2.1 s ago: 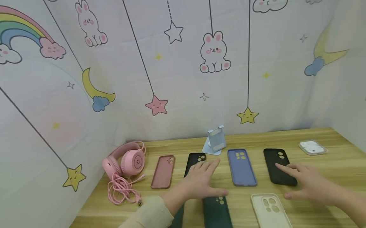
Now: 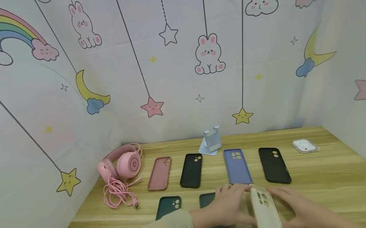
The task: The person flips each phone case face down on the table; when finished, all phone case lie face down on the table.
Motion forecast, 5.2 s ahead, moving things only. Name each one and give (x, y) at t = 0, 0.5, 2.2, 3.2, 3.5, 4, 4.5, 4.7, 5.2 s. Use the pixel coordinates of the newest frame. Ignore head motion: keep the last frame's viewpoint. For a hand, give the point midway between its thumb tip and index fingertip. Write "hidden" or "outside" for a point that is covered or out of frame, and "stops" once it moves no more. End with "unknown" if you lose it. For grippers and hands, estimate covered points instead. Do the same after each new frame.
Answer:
cream phone case: (266, 209) (264, 207) (279, 208) (275, 211) stops
left hand: (251, 200) (254, 197) (245, 196) (207, 199) (204, 203) (202, 203) (202, 205) stops
right hand: (266, 204) (263, 197) (280, 195) unknown

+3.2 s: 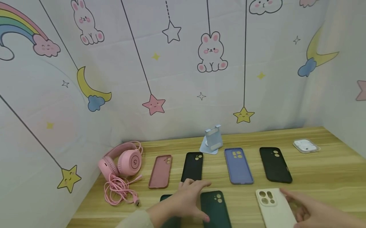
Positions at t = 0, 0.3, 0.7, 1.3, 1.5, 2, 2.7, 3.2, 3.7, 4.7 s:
dark green phone case: (216, 211) (216, 211) (216, 211) (216, 211) (215, 211) (215, 210) (217, 207) (217, 205) (217, 205) (221, 206)
left hand: (208, 198) (205, 201) (203, 201) (203, 204) (203, 204) (203, 204) (205, 194) (206, 190) (208, 191) (210, 200)

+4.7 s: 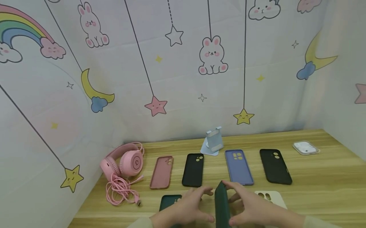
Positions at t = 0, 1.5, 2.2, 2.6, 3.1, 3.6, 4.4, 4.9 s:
left hand: (211, 200) (204, 201) (171, 202) (163, 208) (158, 210) (159, 210) (163, 202) (166, 195)
right hand: (221, 196) (220, 204) (194, 204) (179, 209) (174, 214) (175, 212) (173, 203) (170, 199)

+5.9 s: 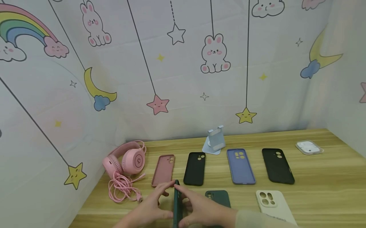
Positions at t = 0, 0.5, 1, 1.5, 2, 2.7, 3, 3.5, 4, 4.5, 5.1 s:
left hand: (172, 193) (173, 194) (169, 202) (168, 204) (168, 206) (184, 185) (205, 175) (235, 164) (252, 163) (260, 166) (264, 172)
right hand: (174, 199) (175, 198) (177, 200) (177, 206) (179, 209) (211, 181) (231, 173) (256, 162) (277, 163) (280, 166) (281, 169)

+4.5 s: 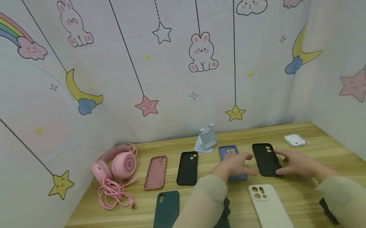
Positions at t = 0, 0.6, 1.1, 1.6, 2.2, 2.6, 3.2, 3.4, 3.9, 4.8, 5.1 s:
black phone case: (268, 160) (268, 160) (267, 160) (266, 157) (267, 157) (269, 157) (274, 156) (276, 156) (278, 157) (278, 159) (276, 160)
left hand: (251, 163) (255, 168) (259, 169) (260, 163) (261, 160) (259, 160) (249, 159) (245, 159) (237, 160) (226, 163) (225, 163)
right hand: (269, 161) (270, 163) (267, 163) (261, 158) (260, 157) (264, 157) (272, 156) (274, 156) (280, 158) (282, 163) (282, 165)

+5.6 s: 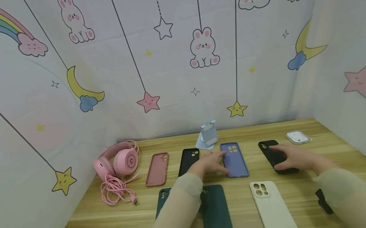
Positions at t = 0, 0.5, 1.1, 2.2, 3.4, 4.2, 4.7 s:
lavender phone case: (234, 160) (235, 160) (234, 159) (236, 155) (245, 156) (242, 157) (239, 161)
left hand: (225, 160) (221, 160) (222, 162) (229, 154) (224, 157) (228, 165) (226, 165)
right hand: (266, 157) (242, 161) (237, 164) (231, 156) (244, 154) (245, 157) (244, 163)

